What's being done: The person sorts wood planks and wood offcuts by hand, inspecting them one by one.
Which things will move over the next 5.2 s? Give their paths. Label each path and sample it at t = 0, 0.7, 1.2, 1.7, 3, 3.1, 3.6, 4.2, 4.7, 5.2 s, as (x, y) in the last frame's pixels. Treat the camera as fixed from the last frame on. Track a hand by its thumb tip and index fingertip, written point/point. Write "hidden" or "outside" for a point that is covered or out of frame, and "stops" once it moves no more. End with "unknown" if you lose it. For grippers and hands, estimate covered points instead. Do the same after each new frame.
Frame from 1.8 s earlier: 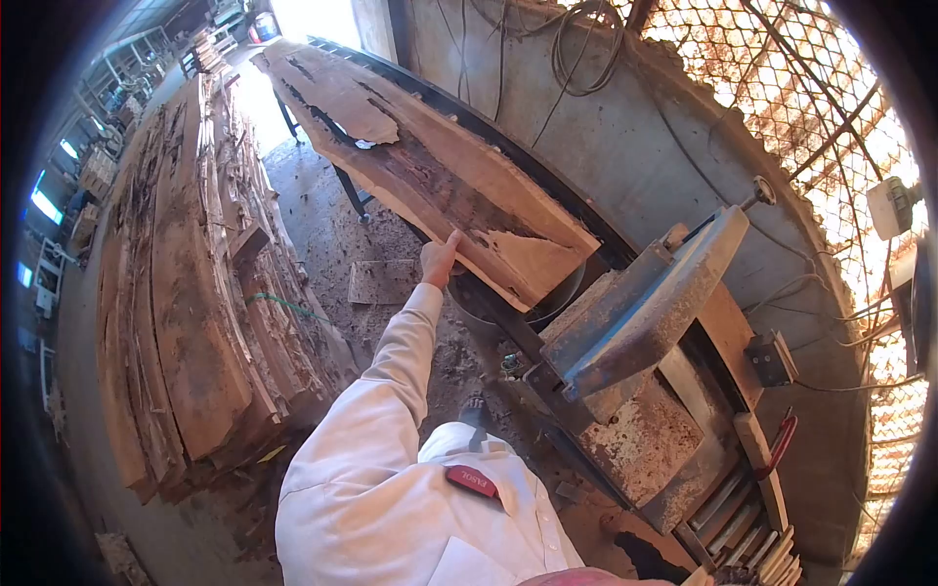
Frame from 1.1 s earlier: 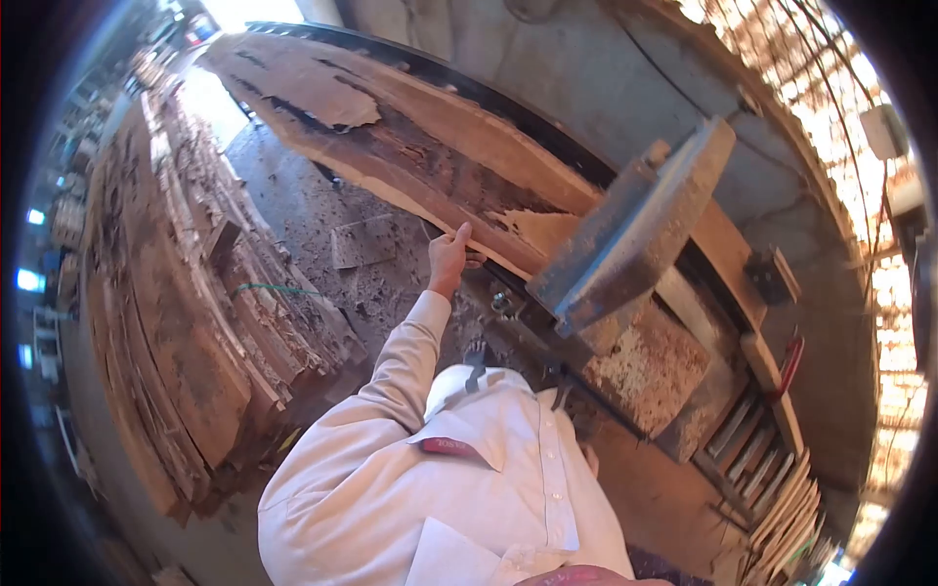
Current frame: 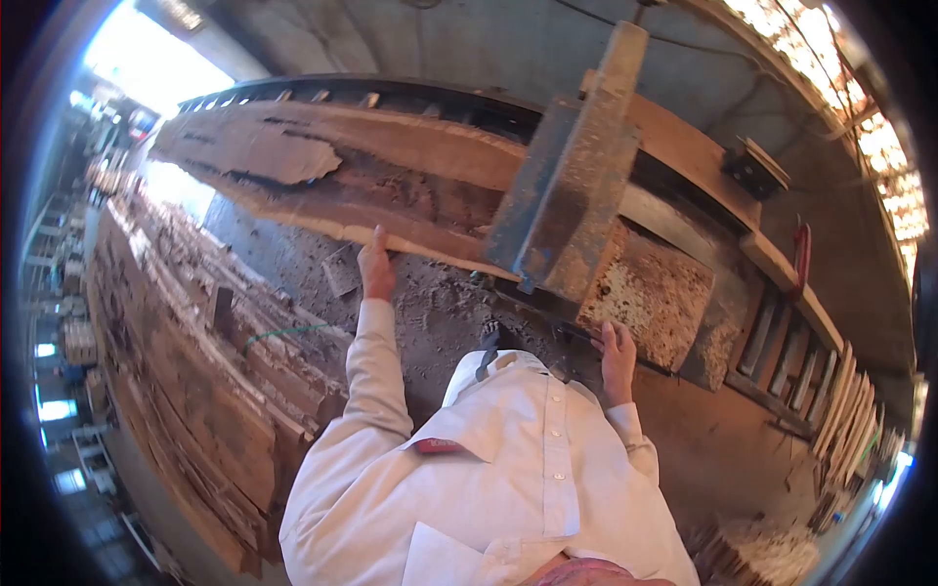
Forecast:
long live-edge wood plank: (330, 164) (484, 220) (496, 236) (473, 218) (470, 199) (463, 198) (459, 207) (477, 209) stops
left hand: (379, 228)/(386, 228) (537, 308)/(541, 305) (628, 347)/(637, 349) (665, 351)/(667, 357) (450, 455)/(445, 461) (461, 457)/(457, 465) (460, 422)/(461, 424) (499, 427)/(496, 429) (491, 430)/(488, 433) (484, 438)/(478, 439)
right hand: (608, 325)/(601, 322) (696, 349)/(685, 348) (739, 370)/(728, 369) (760, 372)/(752, 370) (753, 354)/(762, 374) (752, 352)/(765, 376) (757, 362)/(767, 379) stops

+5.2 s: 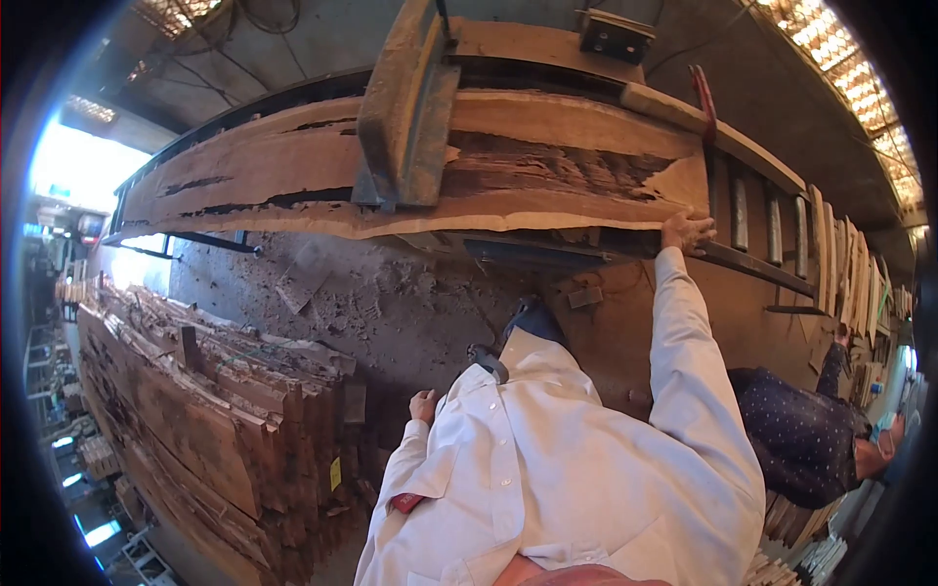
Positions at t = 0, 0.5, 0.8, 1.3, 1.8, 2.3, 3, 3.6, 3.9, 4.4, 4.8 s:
long live-edge wood plank: (344, 164) (341, 164) (343, 161) (332, 151) (315, 148) (356, 143) (354, 183) (351, 173) (356, 176) (364, 176) (378, 172)
small thin wood chip: hidden hidden hidden hidden hidden hidden (402, 135) (406, 146) (390, 148) (353, 166) (365, 190)
left hand: (435, 388)/(433, 392) (436, 367)/(436, 373) (426, 338)/(434, 342) (360, 243)/(380, 241) (360, 220)/(369, 218) (351, 220)/(360, 218) (386, 185)/(375, 184) (414, 161)/(395, 157) (393, 168)/(382, 171) (357, 191)/(354, 197) (367, 217)/(360, 215)
right hand: (692, 206)/(714, 220) (692, 206)/(714, 220) (691, 205)/(714, 220) (698, 194)/(706, 211) (696, 194)/(706, 207) (693, 214)/(701, 224) (691, 204)/(685, 220) (680, 204)/(673, 219) (677, 201)/(669, 216) (671, 204)/(668, 217) (669, 201)/(663, 217)

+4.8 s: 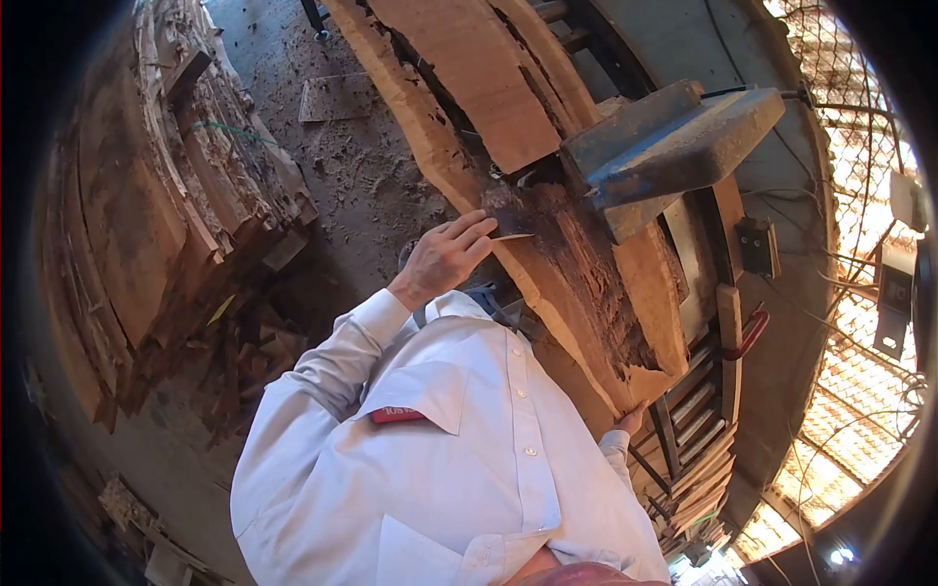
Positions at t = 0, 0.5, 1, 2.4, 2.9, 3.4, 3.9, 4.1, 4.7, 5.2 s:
long live-edge wood plank: (506, 125) (528, 100) (546, 122) (512, 119) (504, 151) (576, 165) (657, 250) (674, 298) (685, 299) (693, 291)
small thin wood chip: (510, 237) (459, 218) (325, 291) hidden hidden hidden hidden hidden hidden hidden
left hand: (482, 249)/(479, 244) (431, 236)/(418, 228) (307, 306)/(307, 309) (468, 164)/(474, 165) (452, 180)/(458, 181) (520, 139)/(510, 150) (600, 108)/(561, 112) (616, 121)/(576, 118) (619, 106)/(581, 99) (679, 37)/outside
right hand: (651, 399)/(637, 396) (659, 374)/(646, 376) (665, 374)/(652, 379) (656, 395)/(638, 390) (638, 436)/(625, 430) (652, 465)/(634, 466) (659, 472)/(645, 471) (671, 465)/(662, 452) (666, 478)/(673, 442) (687, 491)/(680, 474)

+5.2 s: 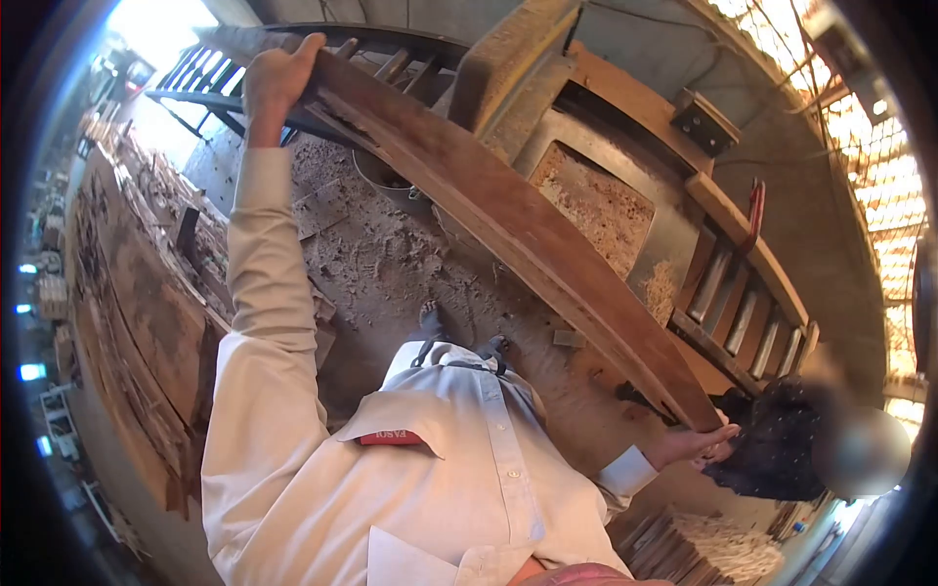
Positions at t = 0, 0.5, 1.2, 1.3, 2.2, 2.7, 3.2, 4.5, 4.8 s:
long live-edge wood plank: (440, 168) (394, 152) (382, 164) (373, 177) (345, 229) (349, 212) (328, 222) (348, 251) (359, 238)
left hand: (321, 38)/(285, 65) (289, 23)/(270, 54) (313, 166)/(331, 164) (305, 180)/(324, 177) (288, 248)/(296, 255) (295, 238)/(301, 245) (294, 249)/(303, 250) (360, 342)/(371, 348) (378, 367)/(379, 375)
right hand: (737, 430)/(717, 414) (776, 432)/(767, 418) (745, 450)/(738, 435) (720, 449)/(713, 440) (577, 439)/(562, 437) (602, 419)/(590, 415) (601, 418)/(586, 421) (617, 419)/(609, 419) (627, 434)/(633, 431)

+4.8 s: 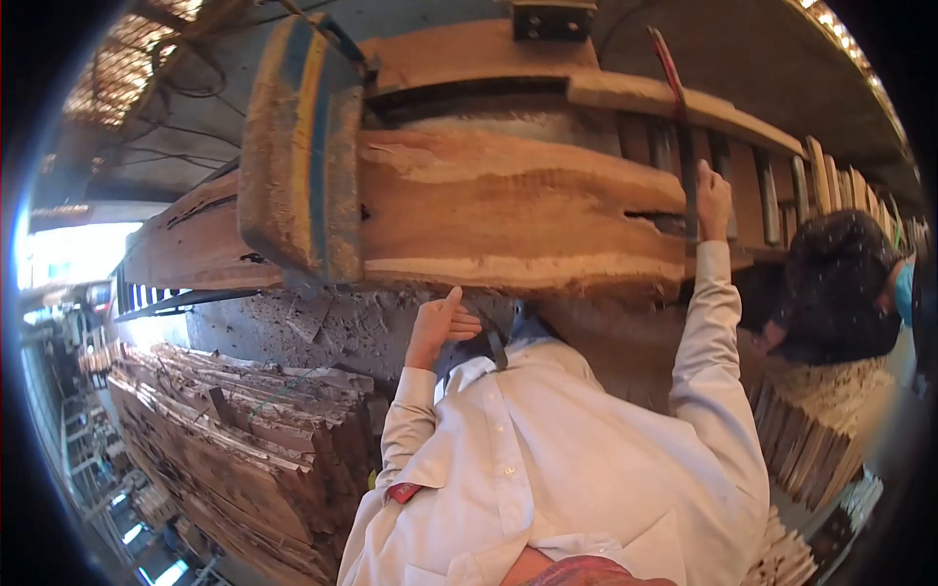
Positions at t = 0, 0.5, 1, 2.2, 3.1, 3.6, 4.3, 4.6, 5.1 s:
long live-edge wood plank: (366, 212) (361, 208) (358, 217) (194, 317) stops
short wide wood offcut with a rotten patch: hidden hidden hidden (506, 219) (503, 203) (512, 205) (586, 259) (647, 295) (351, 252)
left hand: (458, 294)/(467, 315) (433, 372)/(437, 380) (457, 405)/(459, 409) (476, 434)/(478, 440) (492, 445)/(496, 449) (513, 444)/(514, 448) (556, 410)/(512, 398) (675, 387)/(690, 367) (460, 391)/(386, 341)
right hand: (697, 166)/(702, 176) (660, 229)/(679, 225) (660, 226)/(674, 224) (661, 222)/(675, 222) (657, 214)/(666, 213) (669, 194)/(669, 212) (771, 255)/(747, 249) (849, 260)/(828, 241) (850, 290)/(803, 252)

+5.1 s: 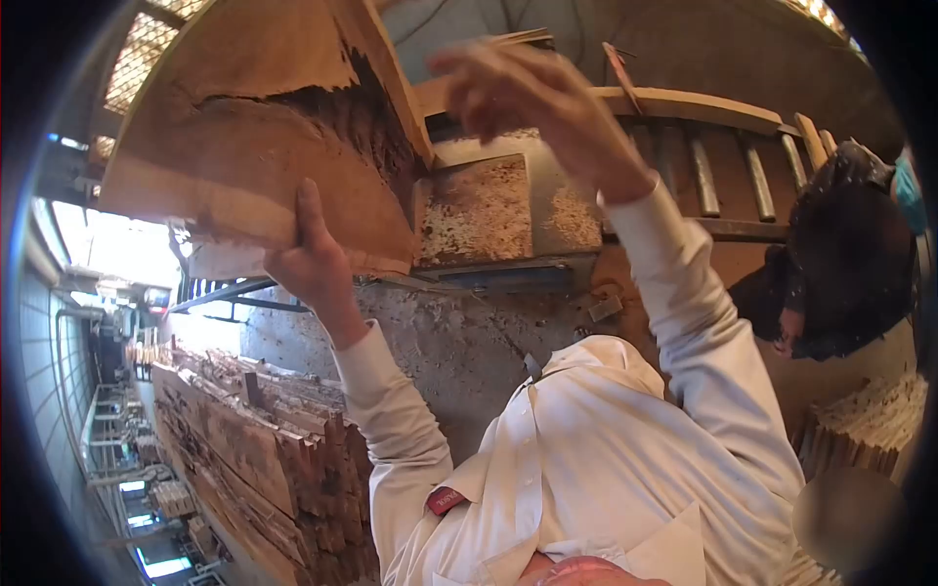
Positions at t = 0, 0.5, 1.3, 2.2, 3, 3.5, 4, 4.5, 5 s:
short wide wood offcut with a rotten patch: (286, 139) (271, 148) (302, 144) (588, 222) (574, 144) (373, 134) (393, 449) (412, 580) outside
left hand: (312, 187)/(307, 191) (251, 164)/(242, 174) (316, 160)/(304, 171) (622, 262)/(621, 226) (586, 273)/(531, 232) (406, 396)/(358, 388) (419, 550)/(428, 531) outside (562, 539)/(571, 535)
right hand: (491, 67)/(452, 78) (484, 261)/(482, 275) (447, 4)/(424, 18) (582, 184)/(577, 182) (588, 153)/(581, 137) (448, 143)/(438, 127) (350, 443)/(353, 428) outside (484, 395)/(494, 388)

